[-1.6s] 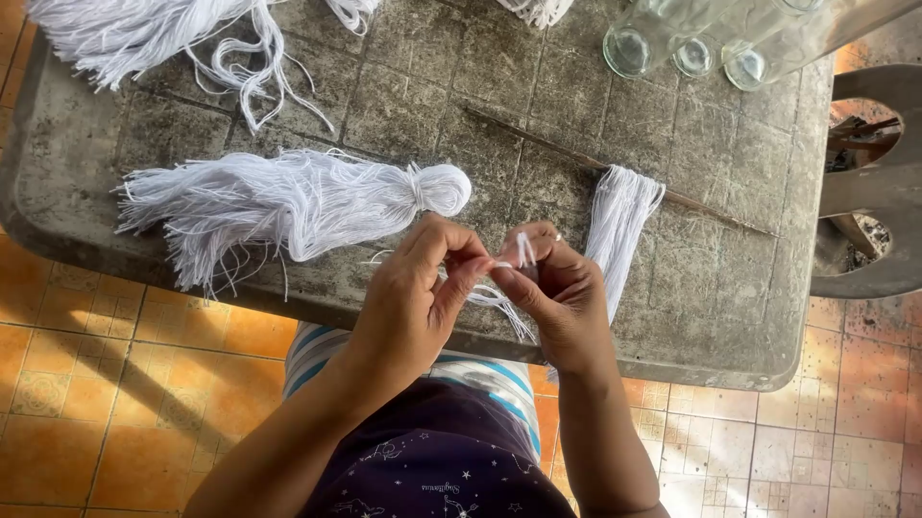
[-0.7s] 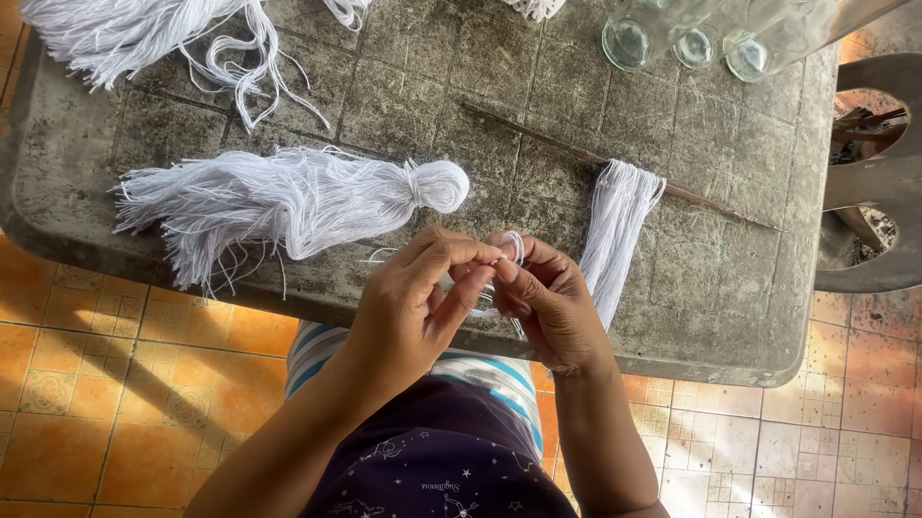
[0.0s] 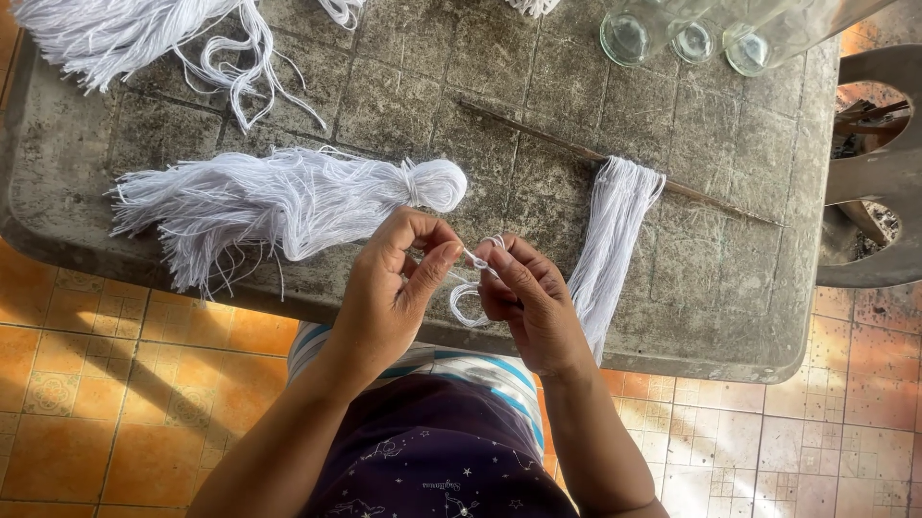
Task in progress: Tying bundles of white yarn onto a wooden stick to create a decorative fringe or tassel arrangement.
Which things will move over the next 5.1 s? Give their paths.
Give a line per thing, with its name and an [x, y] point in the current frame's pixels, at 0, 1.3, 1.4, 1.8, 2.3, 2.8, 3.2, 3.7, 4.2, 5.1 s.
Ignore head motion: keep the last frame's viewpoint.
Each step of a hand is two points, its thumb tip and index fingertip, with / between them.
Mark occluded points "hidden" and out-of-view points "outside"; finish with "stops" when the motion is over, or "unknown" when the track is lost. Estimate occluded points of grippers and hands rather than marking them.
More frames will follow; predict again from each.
small bunch of white yarn strands: [480, 269] [486, 268] [483, 267] [500, 280] [561, 290] [519, 261] [513, 250] [498, 221] [488, 216] [569, 275]
left hand: [454, 243]/[455, 250] [465, 277]/[449, 279] [463, 278]/[446, 277] [442, 261]/[461, 210] [483, 356]/[466, 372] [445, 210]/[436, 204] [425, 202]/[418, 204] [420, 197]/[413, 199] [422, 198]/[415, 202] [470, 244]/[528, 241]
right hand: [496, 252]/[480, 260] [482, 271]/[484, 268] [484, 274]/[484, 276] [518, 252]/[464, 258] [671, 196]/[631, 171] [464, 217]/[462, 211] [454, 197]/[451, 203] [463, 211]/[462, 211] [439, 202]/[443, 202] [501, 291]/[502, 276]

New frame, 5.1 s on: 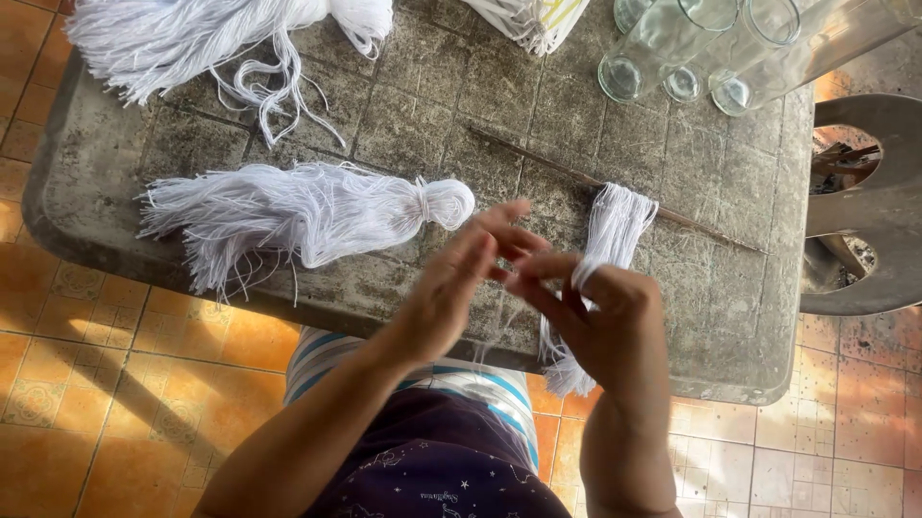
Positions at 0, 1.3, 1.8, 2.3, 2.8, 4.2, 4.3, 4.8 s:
small bunch of white yarn strands: [576, 276] [508, 270] [508, 269] [523, 269] [535, 275] [523, 298] [534, 293] [512, 275]
left hand: [488, 245]/[537, 247] [497, 262]/[503, 271] [492, 259]/[492, 281] [509, 282]/[505, 289] [509, 285]/[500, 295] [510, 291]/[515, 274] [517, 293]/[526, 271] [493, 265]/[486, 242]
right hand: [513, 290]/[515, 275] [479, 278]/[474, 286] [489, 285]/[481, 275] [513, 264]/[494, 261] [499, 271]/[492, 264] [494, 296]/[492, 277] [526, 282]/[526, 267] [516, 268]/[515, 263]

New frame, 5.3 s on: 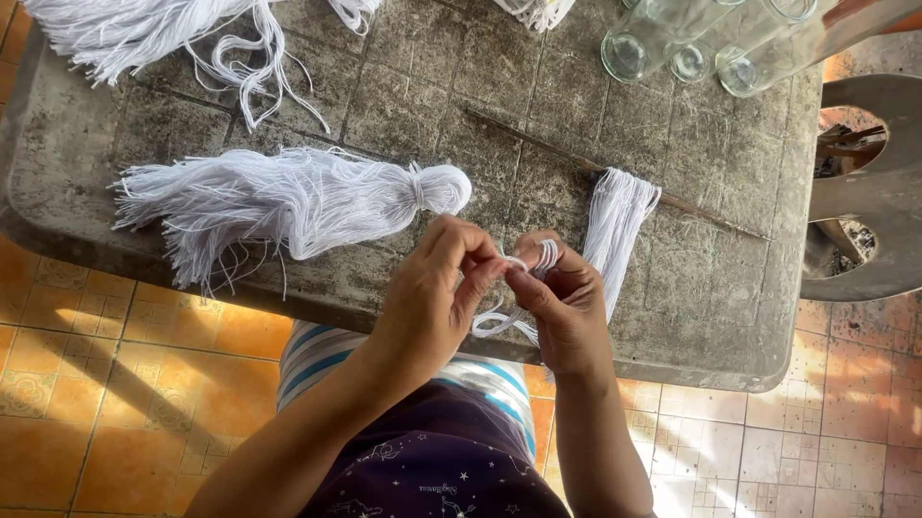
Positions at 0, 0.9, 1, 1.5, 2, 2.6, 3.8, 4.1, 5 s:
small bunch of white yarn strands: [516, 269] [500, 267] [498, 267] [499, 272] [490, 268] [488, 273] [494, 269] [496, 276] [498, 277]
left hand: [496, 256]/[493, 260] [473, 253]/[483, 253] [471, 245]/[476, 242] [473, 256]/[464, 228] [463, 255]/[459, 247] [449, 242]/[457, 225] [468, 276]/[469, 289] [456, 267]/[455, 276] [482, 271]/[473, 265]
right hand: [512, 267]/[516, 266] [514, 259]/[495, 266] [515, 266]/[496, 265] [475, 272]/[479, 272] [482, 275]/[474, 276] [481, 265]/[476, 273] [517, 260]/[501, 255] [515, 259]/[502, 255] [510, 268]/[498, 263]

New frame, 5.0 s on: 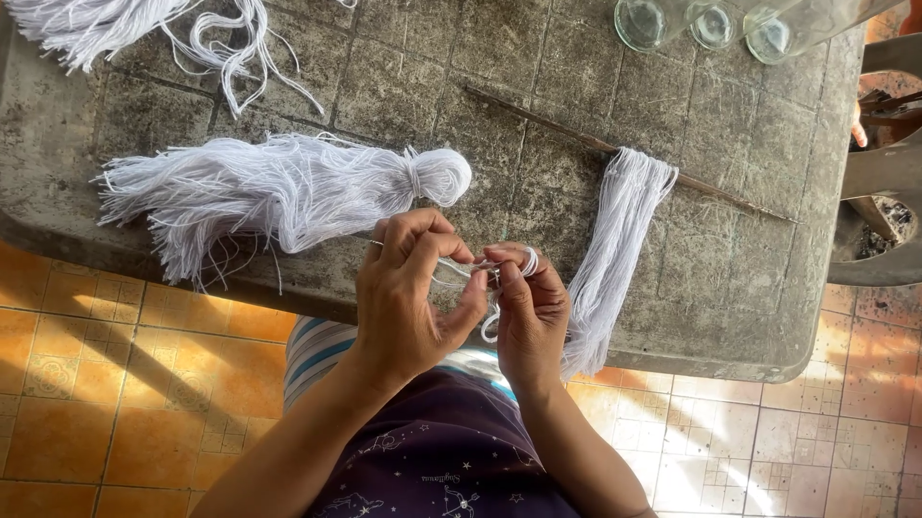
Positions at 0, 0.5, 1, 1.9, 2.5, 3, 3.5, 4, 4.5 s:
small bunch of white yarn strands: [496, 273] [486, 273] [485, 268] [503, 289] [501, 270] [499, 267] [502, 271] [514, 270] [508, 277]
left hand: [477, 269]/[467, 264] [456, 257]/[459, 261] [426, 241]/[429, 241] [476, 275]/[476, 280] [474, 272]/[468, 288] [467, 276]/[466, 292] [473, 281]/[479, 278] [492, 263]/[494, 270] [480, 268]/[480, 276]
right hand: [509, 263]/[497, 257] [500, 274]/[489, 263] [486, 266]/[488, 257] [480, 282]/[492, 271] [477, 280]/[483, 269] [492, 267]/[487, 270] [503, 265]/[502, 267] [510, 264]/[514, 272] [500, 272]/[506, 277]

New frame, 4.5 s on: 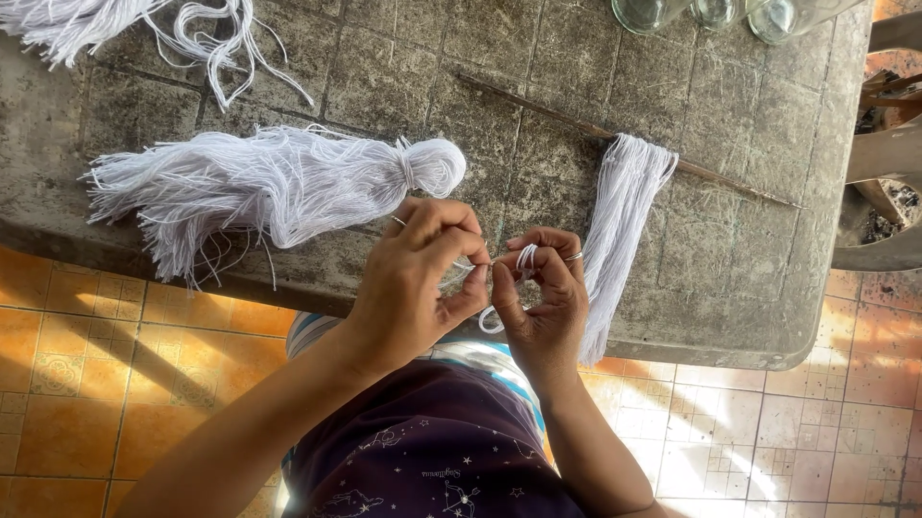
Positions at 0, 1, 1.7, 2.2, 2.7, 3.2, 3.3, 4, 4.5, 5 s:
small bunch of white yarn strands: [504, 266] [500, 264] [495, 264] [498, 259] [507, 252] [500, 254] [500, 254] [479, 269] [628, 255] [497, 245]
left hand: [476, 257]/[476, 265] [466, 256]/[462, 260] [468, 261]/[469, 264] [474, 272]/[493, 279] [486, 263]/[492, 254] [468, 262]/[482, 262] [464, 260]/[480, 261] [445, 260]/[456, 265] [442, 294]/[443, 314] [431, 186]/[426, 186]
right hand: [496, 261]/[503, 265] [499, 261]/[504, 269] [493, 260]/[498, 265] [511, 249]/[508, 242] [511, 257]/[503, 247] [536, 233]/[529, 237] [530, 230]/[524, 234] [510, 244]/[507, 269] [818, 213]/[839, 185] [502, 189]/[484, 202]

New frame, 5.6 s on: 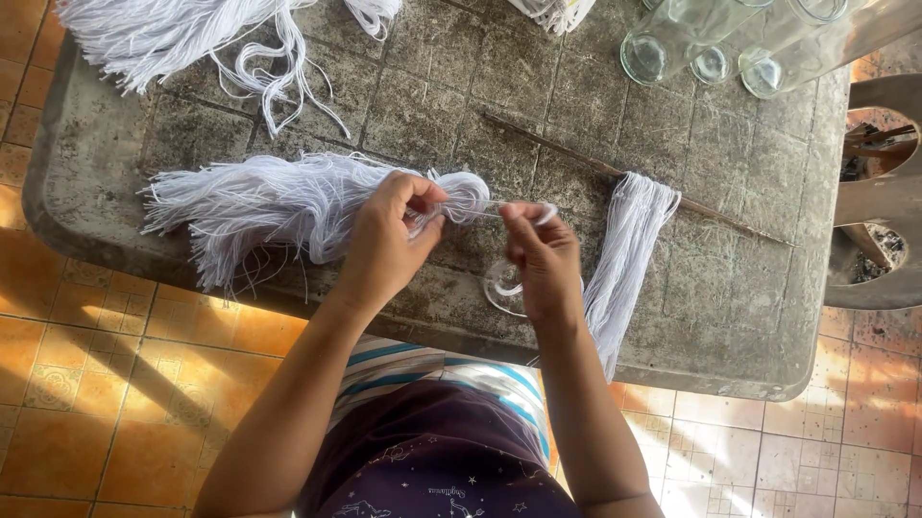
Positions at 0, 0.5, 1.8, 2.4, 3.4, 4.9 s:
small bunch of white yarn strands: [519, 259] [753, 430] [509, 274] [522, 268] [524, 277] [506, 258]
left hand: [441, 221]/[439, 204] [453, 212]/[457, 199] [483, 271]/[494, 270] [493, 284]/[491, 292] [489, 256]/[498, 252] [469, 270]/[468, 270]
right hand: [506, 212]/[508, 218] [694, 412]/[698, 376] [473, 289]/[479, 288] [497, 268]/[485, 261] [483, 286]/[485, 279] [473, 301]/[481, 265]

